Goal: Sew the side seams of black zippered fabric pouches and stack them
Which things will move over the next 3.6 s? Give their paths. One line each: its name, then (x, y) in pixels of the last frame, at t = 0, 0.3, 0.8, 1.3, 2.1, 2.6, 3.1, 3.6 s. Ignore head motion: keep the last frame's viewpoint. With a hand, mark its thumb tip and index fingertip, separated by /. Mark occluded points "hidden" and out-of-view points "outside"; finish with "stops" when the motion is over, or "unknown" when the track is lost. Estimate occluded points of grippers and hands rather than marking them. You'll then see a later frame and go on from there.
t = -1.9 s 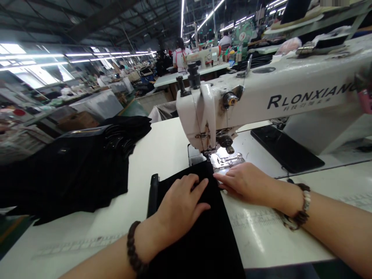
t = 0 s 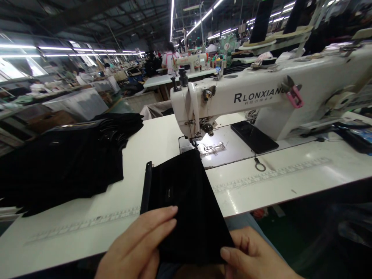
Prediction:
left hand: (149, 239)/(173, 220) (210, 253)/(218, 235) (207, 269)/(219, 250) (211, 272)/(223, 257) (211, 275)/(221, 257) (209, 264)/(219, 257) (204, 263)/(215, 255) (215, 275)/(224, 265)
right hand: (217, 251)/outside (216, 257)/outside (217, 266)/outside (217, 267)/outside (244, 275)/(243, 273) (245, 266)/(231, 267) (235, 254)/(237, 263) (229, 265)/outside

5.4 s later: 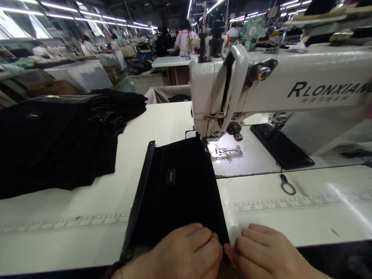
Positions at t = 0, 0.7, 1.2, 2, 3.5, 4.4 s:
black zippered fabric pouch: (177, 194) (178, 154) (178, 137) (173, 128) (175, 127) (160, 174)
left hand: (217, 258)/(221, 258) (202, 189)/(209, 190) (200, 163)/(205, 164) (198, 148)/(201, 149) (198, 148)/(203, 151) (183, 182)/(183, 169)

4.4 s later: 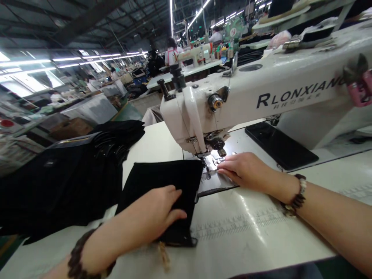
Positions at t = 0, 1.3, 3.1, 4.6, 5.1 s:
black zippered fabric pouch: (162, 198) (176, 239) (172, 219) (167, 173) (164, 169)
left hand: (184, 203)/(184, 188) outside/(217, 235) (214, 236)/(219, 226) (194, 183)/(204, 175) (192, 173)/(198, 165)
right hand: (219, 170)/(220, 173) (266, 243)/(227, 224) (230, 230)/(225, 244) (209, 177)/(212, 177) (218, 182)/(230, 186)

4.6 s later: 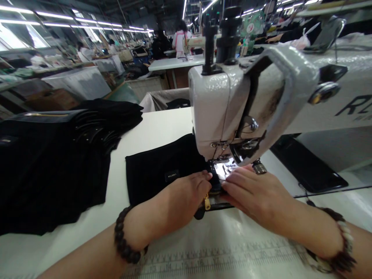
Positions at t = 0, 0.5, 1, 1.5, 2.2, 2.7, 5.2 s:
black zippered fabric pouch: (169, 177) (157, 169) (165, 175) (168, 178) (170, 166) (168, 163) (112, 111)
left hand: (201, 193)/(213, 183) (200, 181)/(207, 170) (200, 202)/(211, 192) (204, 206)/(213, 193) (200, 190)/(210, 177) (197, 183)/(209, 173) outside/(2, 135)
right hand: (226, 191)/(225, 190) (233, 198)/(246, 203) (229, 202)/(222, 190) (230, 201)/(221, 193) (222, 186)/(218, 176) (223, 183)/(218, 173) (234, 195)/(232, 195)

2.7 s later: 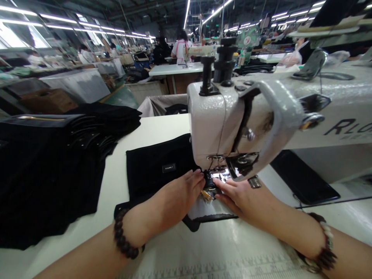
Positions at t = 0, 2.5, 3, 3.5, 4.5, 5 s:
black zippered fabric pouch: (164, 169) (111, 115) stops
left hand: (193, 193)/(206, 182) outside outside unknown
right hand: (219, 193)/(214, 182) (230, 207)/(228, 207) outside/(244, 265) outside unknown

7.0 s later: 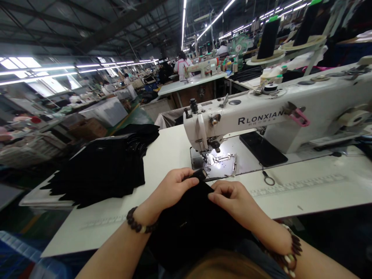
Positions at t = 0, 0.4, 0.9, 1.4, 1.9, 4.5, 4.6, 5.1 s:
black zippered fabric pouch: (191, 225) (190, 222) (183, 214) (168, 215) (174, 204) (184, 185) stops
left hand: (199, 180)/(197, 185) (197, 175)/(192, 183) (192, 169)/(184, 179) (181, 174)/(176, 183) (186, 165)/(185, 168) unknown
right hand: (209, 194)/(222, 205) (208, 189)/(219, 198) (207, 189)/(200, 183) (200, 208)/(187, 203) (198, 186)/(196, 189) (213, 179)/(210, 182) stops

